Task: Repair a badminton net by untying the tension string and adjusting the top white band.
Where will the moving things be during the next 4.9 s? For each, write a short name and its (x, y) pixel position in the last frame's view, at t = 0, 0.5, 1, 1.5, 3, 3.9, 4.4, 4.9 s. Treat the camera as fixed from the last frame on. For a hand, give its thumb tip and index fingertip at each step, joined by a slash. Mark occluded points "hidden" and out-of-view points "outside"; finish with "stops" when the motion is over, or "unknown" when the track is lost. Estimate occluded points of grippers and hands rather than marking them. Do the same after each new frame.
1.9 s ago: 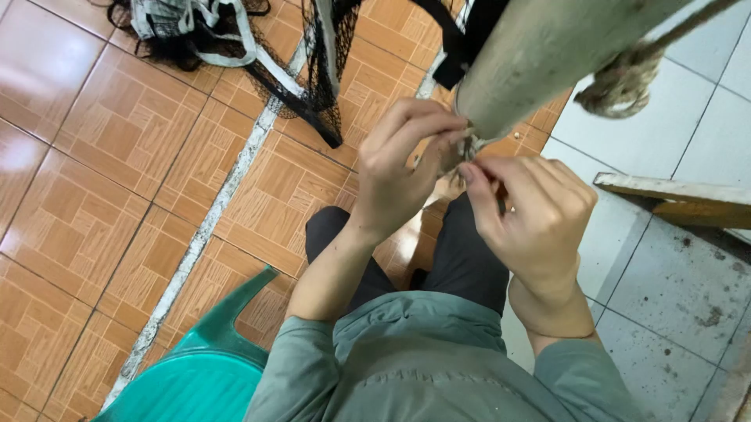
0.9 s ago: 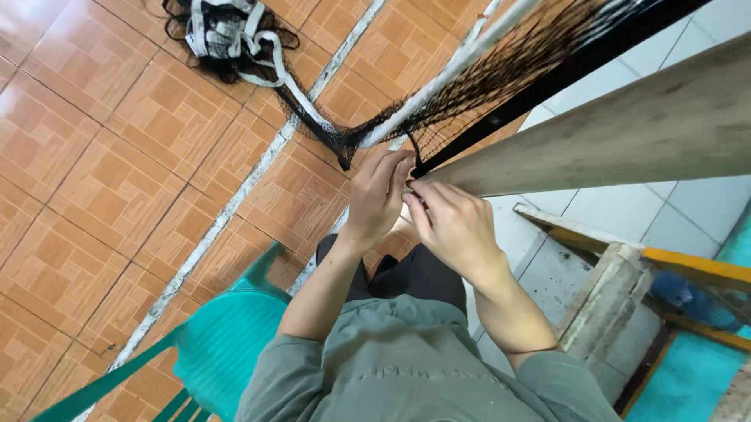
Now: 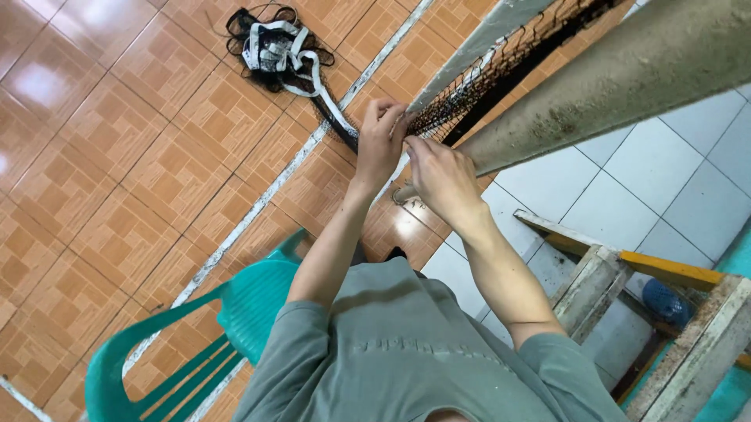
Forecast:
black badminton net with white band: (452, 94) (458, 94) (426, 102) (412, 76) (342, 37) outside (322, 5) outside
left hand: (409, 116)/(409, 107) (358, 58)/(365, 57) (311, 43)/(319, 24) outside outside outside outside outside
right hand: (412, 152)/(406, 142) (330, 83)/(327, 75) outside outside outside outside outside outside

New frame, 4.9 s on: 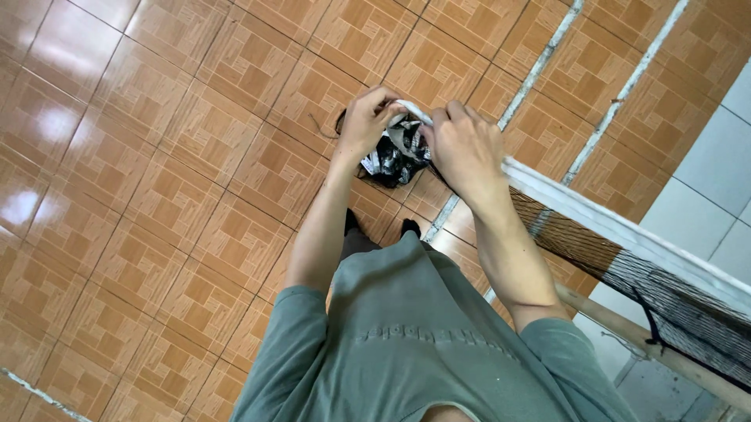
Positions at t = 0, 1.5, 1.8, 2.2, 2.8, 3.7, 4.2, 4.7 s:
black badminton net with white band: (554, 217) (462, 171) (468, 162) (417, 131) (402, 104) (328, 92) (357, 72) (348, 72)
left hand: (407, 105)/(405, 101) (335, 45)/(329, 58) (326, 25)/(329, 42) outside (293, 23)/(290, 8) outside/(233, 1) outside/(252, 10) outside
right hand: (425, 131)/(436, 125) (343, 71)/(352, 62) (352, 64)/(356, 62) (289, 35)/(308, 48) (264, 9)/(281, 12) (214, 3)/(225, 8) outside outside

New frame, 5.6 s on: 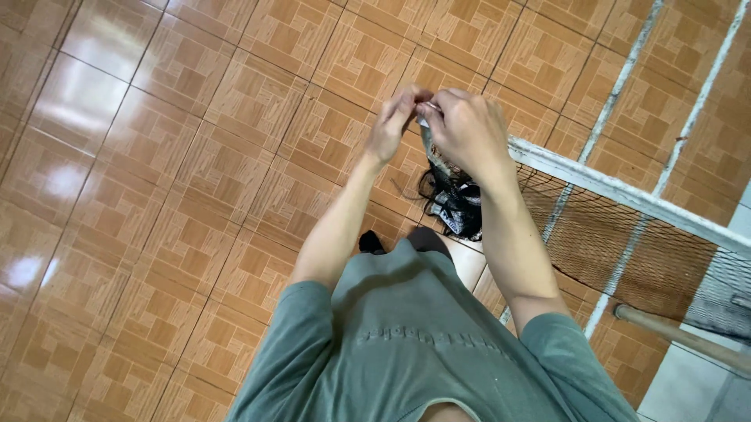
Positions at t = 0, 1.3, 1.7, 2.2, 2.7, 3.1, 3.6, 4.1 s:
black badminton net with white band: (563, 197) (543, 173) (491, 155) (459, 147) (490, 140) (477, 137) (409, 96) (361, 82)
left hand: (416, 96)/(441, 103) (371, 72)/(375, 65) (317, 26)/(343, 21) (324, 68)/(336, 44) (346, 76)/(347, 67) (313, 41)/(318, 40) (269, 13)/outside (237, 13)/outside
right hand: (427, 111)/(432, 118) (398, 87)/(416, 90) (353, 64)/(362, 72) (322, 55)/(332, 62) (336, 40)/(341, 56) (334, 47)/(347, 57) (282, 11)/(295, 20) outside

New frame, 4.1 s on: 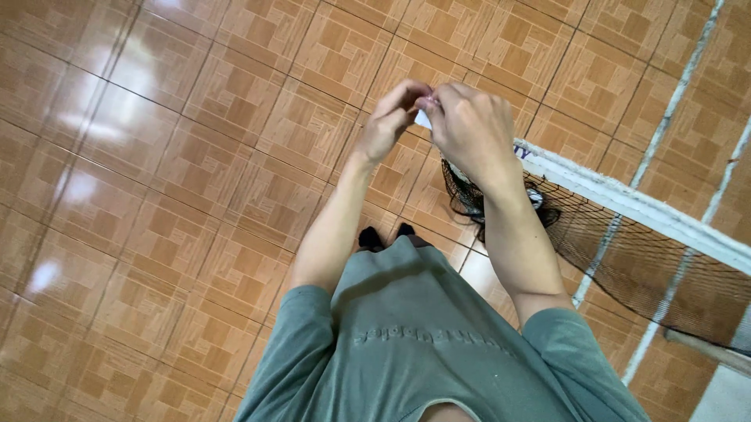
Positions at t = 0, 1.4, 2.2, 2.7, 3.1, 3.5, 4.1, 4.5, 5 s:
black badminton net with white band: (573, 202) (512, 163) (478, 155) (476, 148) (420, 129) (344, 115) (372, 110) (383, 105) (341, 82)
left hand: (415, 114)/(431, 102) (362, 51)/(361, 51) (353, 80)/(355, 61) (315, 53)/(319, 56) (279, 43)/(273, 41) outside/(221, 1) (274, 61)/(270, 45) (250, 28)/(257, 22) outside
right hand: (421, 99)/(437, 104) (370, 76)/(382, 76) (324, 47)/(330, 61) (314, 49)/(332, 64) (281, 39)/(299, 52) (220, 30)/(235, 39) (224, 12)/(236, 23) (228, 5)/(243, 17) outside/(233, 6)

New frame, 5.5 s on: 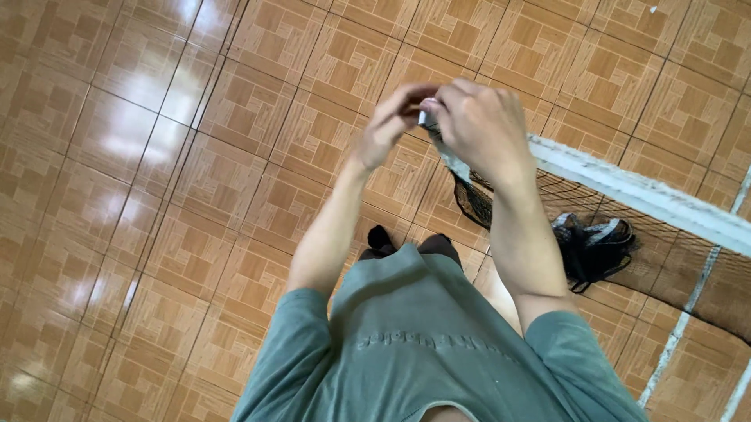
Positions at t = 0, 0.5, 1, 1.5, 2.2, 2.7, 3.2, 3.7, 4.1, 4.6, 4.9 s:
black badminton net with white band: (577, 199) (597, 194) (585, 195) (522, 162) (488, 133) (514, 137) (448, 130) (350, 98) (383, 103) (408, 107) (393, 103)
left hand: (418, 116)/(438, 90) (445, 129)/(450, 126) (409, 100)/(413, 102) (362, 38)/(356, 46) (338, 40)/(361, 69) (351, 51)/(357, 68) outside/(284, 21) outside/(253, 16) (260, 19)/(286, 44) (237, 6)/(260, 35) outside/(226, 8)
right hand: (432, 102)/(440, 103) (448, 98)/(450, 106) (434, 110)/(441, 112) (374, 68)/(396, 79) (350, 41)/(368, 55) (361, 57)/(369, 66) (299, 41)/(322, 56) (229, 21)/(251, 30) (241, 11)/(252, 21) (261, 23)/(283, 32) (248, 30)/(273, 30)

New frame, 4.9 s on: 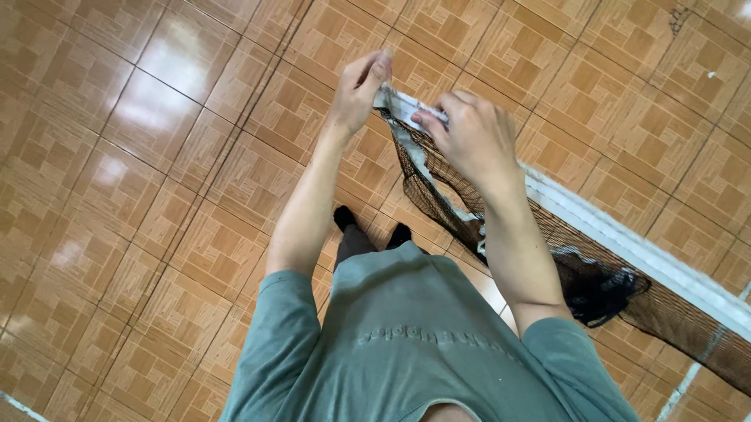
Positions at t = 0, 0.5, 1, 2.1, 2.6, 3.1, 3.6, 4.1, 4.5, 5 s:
black badminton net with white band: (569, 225) (496, 194) (465, 166) (436, 153) (387, 114) (353, 116) (324, 102) (348, 105) (311, 72) (209, 29)
left hand: (382, 63)/(386, 83) (349, 29)/(366, 57) (356, 66)/(363, 76) (292, 3)/(299, 8) outside/(293, 11) outside/(261, 21) outside (236, 1)/(254, 23) outside outside
right hand: (418, 118)/(439, 118) (366, 80)/(372, 92) (345, 52)/(353, 62) (303, 38)/(315, 47) outside/(294, 16) (235, 9)/(258, 24) outside outside outside outside

